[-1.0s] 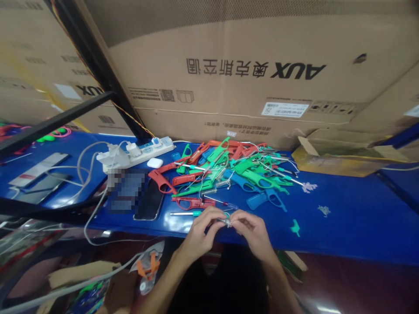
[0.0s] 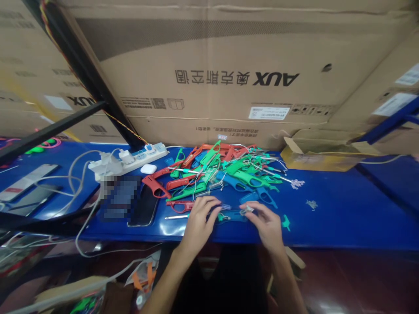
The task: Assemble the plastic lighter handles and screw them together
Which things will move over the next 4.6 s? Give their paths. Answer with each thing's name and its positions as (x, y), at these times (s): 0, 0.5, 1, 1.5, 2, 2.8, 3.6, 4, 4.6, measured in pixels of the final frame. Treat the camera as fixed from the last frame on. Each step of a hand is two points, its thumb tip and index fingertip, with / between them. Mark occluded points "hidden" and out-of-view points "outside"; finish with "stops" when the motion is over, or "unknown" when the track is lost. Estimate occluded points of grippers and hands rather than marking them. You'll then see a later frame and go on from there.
clear lighter fuel tank: (248, 210) (239, 219) (233, 215) (232, 217) stops
left hand: (220, 208)/(224, 205) (221, 212)/(222, 214) (217, 217)/(224, 211) (217, 217)/(222, 215) (218, 217)/(222, 216) (220, 218)/(223, 220) (220, 218)/(222, 220) (220, 219)/(222, 222) (217, 217)/(217, 206)
right hand: (244, 212)/(242, 208) (229, 223)/(229, 216) (230, 218)/(224, 211) (228, 219)/(226, 215) (228, 220)/(226, 216) (228, 222)/(223, 219) (229, 220)/(224, 218) (227, 224)/(224, 221) (228, 220)/(224, 216)

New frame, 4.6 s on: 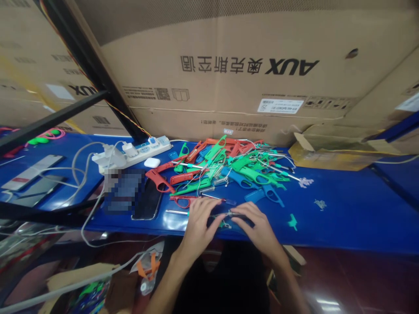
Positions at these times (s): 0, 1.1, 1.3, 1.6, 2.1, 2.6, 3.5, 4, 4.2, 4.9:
blue plastic handle cover: (263, 194) (263, 194) (263, 194) (263, 194) (263, 194) (263, 194) (263, 194) (263, 194) (263, 194) (245, 206)
left hand: (222, 214)/(223, 203) (218, 225)/(216, 212) (217, 225)/(215, 213) (217, 224)/(215, 212) (218, 224)/(215, 212) (218, 224)/(215, 211) (215, 220)/(215, 210) (212, 219)/(211, 206) (211, 217)/(211, 205) (199, 213)/(205, 207)
right hand: (233, 217)/(229, 213) (235, 219)/(230, 215) (236, 218)/(230, 215) (237, 217)/(229, 214) (234, 220)/(225, 215) (231, 224)/(225, 216) (234, 218)/(229, 211) (258, 203)/(242, 193) (254, 200)/(241, 190) (259, 203)/(262, 195)

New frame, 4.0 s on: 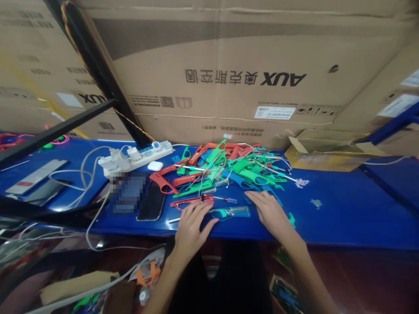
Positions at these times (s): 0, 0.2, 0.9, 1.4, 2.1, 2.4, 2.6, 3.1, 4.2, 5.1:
blue plastic handle cover: (265, 196) (262, 193) (246, 206) (237, 208) (234, 207) (229, 211) (228, 212) (228, 214) stops
left hand: (215, 218)/(214, 205) (213, 216)/(213, 204) (202, 213)/(208, 207) (206, 212)/(208, 211) (206, 212)/(208, 209) (209, 215)/(211, 203) (206, 212)/(211, 205) (208, 212)/(210, 209) (210, 213)/(213, 210) (211, 217)/(217, 206)
right hand: (257, 202)/(242, 193) (254, 199)/(241, 190) (258, 202)/(261, 194) (248, 204)/(252, 199) (247, 206)/(247, 197) (241, 213)/(241, 202) (239, 216)/(238, 206) (239, 217)/(237, 209) (242, 218)/(239, 209) (244, 215)/(236, 209)

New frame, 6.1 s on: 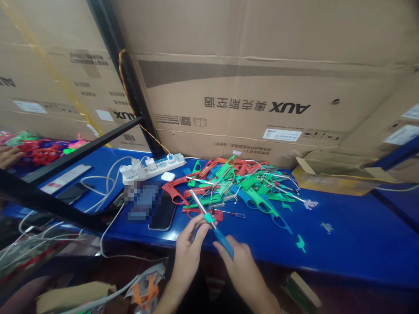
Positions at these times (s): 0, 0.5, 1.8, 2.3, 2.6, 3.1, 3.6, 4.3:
blue lighter body with metal nozzle: (217, 231) (221, 229) (269, 218) (237, 237) (203, 207) (199, 203) (206, 204) (205, 203)
blue plastic handle cover: (223, 240) (226, 235) (261, 227) (241, 248) (206, 215) (202, 211) (208, 211) (207, 211)
left hand: (205, 220)/(208, 214) (218, 214)/(230, 218) (250, 251)/(248, 266) (246, 271)/(248, 282) (217, 224)/(215, 228) (201, 202)/(211, 210) (207, 202)/(215, 210) (204, 202)/(215, 209)
right hand: (216, 241)/(217, 252) (215, 232)/(217, 248) (272, 211)/(259, 226) (230, 242)/(222, 236) (243, 216)/(242, 210) (267, 214)/(265, 210) (328, 227)/(330, 234) (328, 228)/(323, 231)

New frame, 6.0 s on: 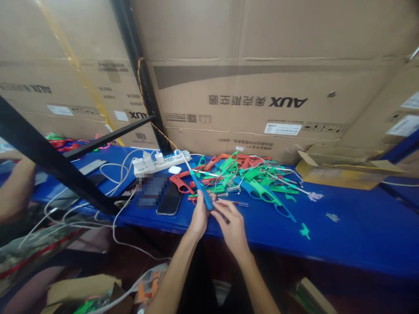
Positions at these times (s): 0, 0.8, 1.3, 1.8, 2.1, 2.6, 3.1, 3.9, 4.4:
blue lighter body with metal nozzle: (200, 188) (199, 190) (203, 189) (210, 189) (212, 188) (212, 187) (212, 186) stops
blue plastic handle cover: (206, 196) (204, 197) (207, 197) (214, 197) (215, 196) stops
screwdriver with clear and red handle: (234, 203) (234, 203) (234, 203) (254, 201) (252, 208) (246, 207) stops
left hand: (201, 188)/(210, 193) (205, 191)/(208, 193) (206, 190)/(214, 193) (213, 189)/(220, 193) (216, 189)/(222, 193) stops
right hand: (213, 211)/(209, 203) (213, 214)/(209, 204) (240, 203)/(243, 196) (261, 202)/(261, 202) (263, 203)/(264, 201) (256, 203)/(257, 201) (255, 202)/(255, 201) (262, 204)/(258, 193) (259, 204)/(258, 195)

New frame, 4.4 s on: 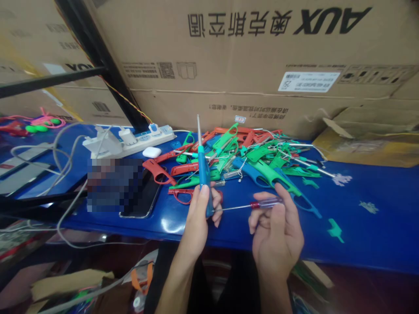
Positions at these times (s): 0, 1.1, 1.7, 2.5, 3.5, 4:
screwdriver with clear and red handle: (251, 206) (243, 207) (241, 204) (244, 210) (241, 207) (240, 209)
right hand: (278, 203)/(274, 187) (260, 200)/(258, 189) (264, 202)/(267, 179) (264, 204)/(261, 191) (264, 205)/(264, 181) (257, 208)/(258, 185)

